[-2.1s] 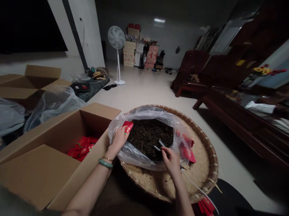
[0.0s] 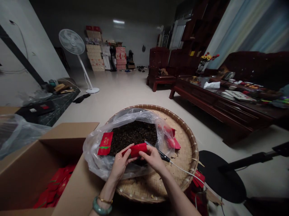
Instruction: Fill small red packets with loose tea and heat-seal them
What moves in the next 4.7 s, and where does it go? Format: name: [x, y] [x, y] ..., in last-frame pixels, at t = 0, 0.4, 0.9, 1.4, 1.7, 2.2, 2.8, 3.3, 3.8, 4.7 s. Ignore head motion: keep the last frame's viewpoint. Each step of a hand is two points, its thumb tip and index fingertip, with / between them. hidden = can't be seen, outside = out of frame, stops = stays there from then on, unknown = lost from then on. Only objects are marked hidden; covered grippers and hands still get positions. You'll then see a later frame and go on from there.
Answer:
small red tea packet: [137, 150] [134, 156] [133, 158] [125, 150] [124, 150] [123, 148] [121, 148] [120, 147] [124, 148] [129, 147]
black corded heat sealer: [160, 154] [160, 154] [160, 154] [151, 144] [154, 149] stops
left hand: [132, 149]/[134, 144] [125, 149]/[129, 146] [130, 161]/[134, 150] [127, 153]/[123, 146] [126, 152]/[123, 146] [126, 151]/[123, 145] [125, 151]/[121, 144] [124, 150]/[120, 144] [127, 151]/[123, 143] [130, 152]/[132, 144]
right hand: [138, 152]/[135, 149] [140, 151]/[133, 157] [143, 146]/[135, 157] [152, 147]/[149, 136] [138, 161]/[131, 148] [138, 156]/[133, 150] [134, 159]/[130, 155] [138, 139]/[136, 138] [140, 137]/[138, 136] [146, 133]/[142, 131]

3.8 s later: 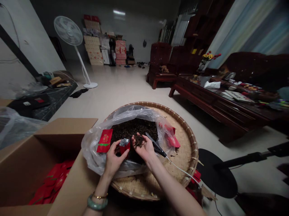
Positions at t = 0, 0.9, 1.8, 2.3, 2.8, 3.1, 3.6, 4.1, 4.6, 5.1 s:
small red tea packet: [125, 146] [131, 146] [133, 150] [133, 150] [133, 150] [133, 150] [131, 151] [134, 151] stops
handful of loose tea: [139, 140] [143, 138] [137, 134] [135, 137] hidden hidden hidden hidden hidden hidden
left hand: [127, 149]/[123, 141] [131, 150]/[133, 142] [130, 143]/[133, 138] [129, 141]/[130, 134] [130, 140]/[129, 134] [131, 141]/[129, 135] [132, 143]/[131, 138] stops
right hand: [141, 135]/[139, 134] [147, 131]/[144, 130] [141, 127]/[138, 126] [140, 130]/[131, 131] [139, 137]/[131, 132] [134, 150]/[130, 140] [132, 150]/[131, 147] [135, 149]/[132, 151] [139, 141]/[137, 138] [136, 144]/[134, 138]

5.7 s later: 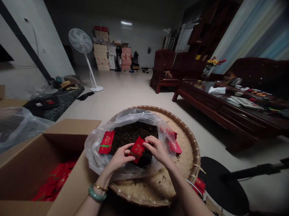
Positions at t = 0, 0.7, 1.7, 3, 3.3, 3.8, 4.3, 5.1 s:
small red tea packet: [138, 149] [138, 153] [138, 150] [138, 158] [134, 154] [133, 154] [135, 158] [136, 161]
black corded heat sealer: [156, 153] [156, 153] [156, 153] [156, 153] [150, 147] [155, 143] [144, 147] [145, 149]
left hand: [136, 160]/[135, 144] [141, 161]/[142, 151] [143, 162]/[140, 154] [143, 161]/[141, 158] [139, 152]/[138, 150] [139, 157]/[136, 151] [142, 163]/[139, 155] [140, 154]/[138, 155]
right hand: [144, 143]/[145, 147] [140, 154]/[138, 155] [139, 147]/[142, 141] [142, 141]/[142, 146] [152, 153]/[151, 141] [155, 148]/[154, 141] [146, 151]/[143, 152] [147, 153]/[144, 152]

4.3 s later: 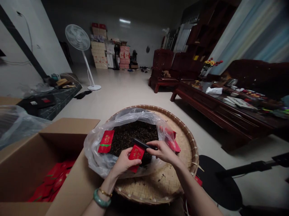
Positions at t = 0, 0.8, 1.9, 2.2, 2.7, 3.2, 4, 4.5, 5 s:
black corded heat sealer: [146, 146] [147, 148] [152, 141] [151, 143] [148, 143] [148, 143] [148, 146] [149, 138] [149, 140]
left hand: [142, 162]/[139, 154] [141, 153]/[139, 154] [140, 150]/[139, 149] [142, 150]/[140, 149] [138, 144]/[139, 149] [74, 148]/[96, 133] [107, 141]/[104, 135] [108, 142]/[104, 138] [109, 143]/[105, 140]
right hand: [147, 150]/[144, 150] [148, 152]/[145, 151] [151, 147]/[151, 140] [149, 142]/[147, 139] [141, 146]/[139, 150] [151, 142]/[149, 140] [152, 151]/[151, 140] [154, 144]/[151, 134] [148, 148]/[145, 142]

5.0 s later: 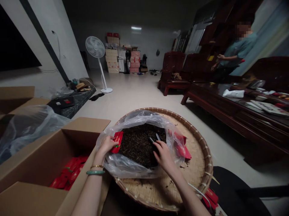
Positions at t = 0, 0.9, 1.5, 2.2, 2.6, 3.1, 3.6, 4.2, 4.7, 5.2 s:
small red tea packet: [117, 142] [143, 157] [143, 151] [144, 154] [146, 154] [145, 154] [144, 152] [144, 154] [143, 153] [140, 150]
black corded heat sealer: [157, 142] [162, 147] stops
left hand: [118, 142]/[115, 139] [145, 154]/[143, 152] [141, 152]/[140, 151] [141, 155]/[144, 150] [141, 150]/[147, 153] [135, 145]/[139, 145] [137, 148]/[137, 141] [135, 157]/[145, 146] [140, 156]/[145, 146] [139, 152]/[140, 143]
right hand: [156, 151]/[153, 144] [148, 151]/[146, 140] [155, 150]/[150, 149] [148, 155]/[144, 154] [150, 153]/[142, 152] [150, 153]/[142, 150] [150, 149]/[140, 150] [145, 146]/[142, 153] [139, 150]/[137, 153] [149, 143]/[144, 148]

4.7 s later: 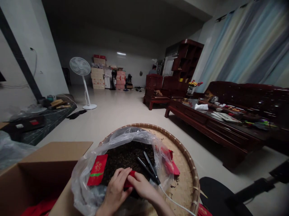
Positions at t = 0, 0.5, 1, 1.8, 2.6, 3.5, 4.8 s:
small red tea packet: [130, 179] [127, 176] [119, 169] [118, 168] [118, 168] [127, 170] [125, 171]
handful of loose tea: hidden hidden hidden [133, 169] [135, 168] [139, 158] hidden
left hand: [127, 184]/[132, 170] [125, 179]/[127, 166] [120, 172]/[118, 163] [119, 172]/[117, 163] [121, 171]/[119, 162] [127, 174]/[126, 163] [127, 174]/[126, 164]
right hand: [126, 176]/[123, 181] [136, 166]/[131, 172] [132, 186]/[124, 168] [132, 174]/[129, 165] [137, 160]/[135, 160] [142, 149]/[138, 149] [130, 168]/[122, 163]

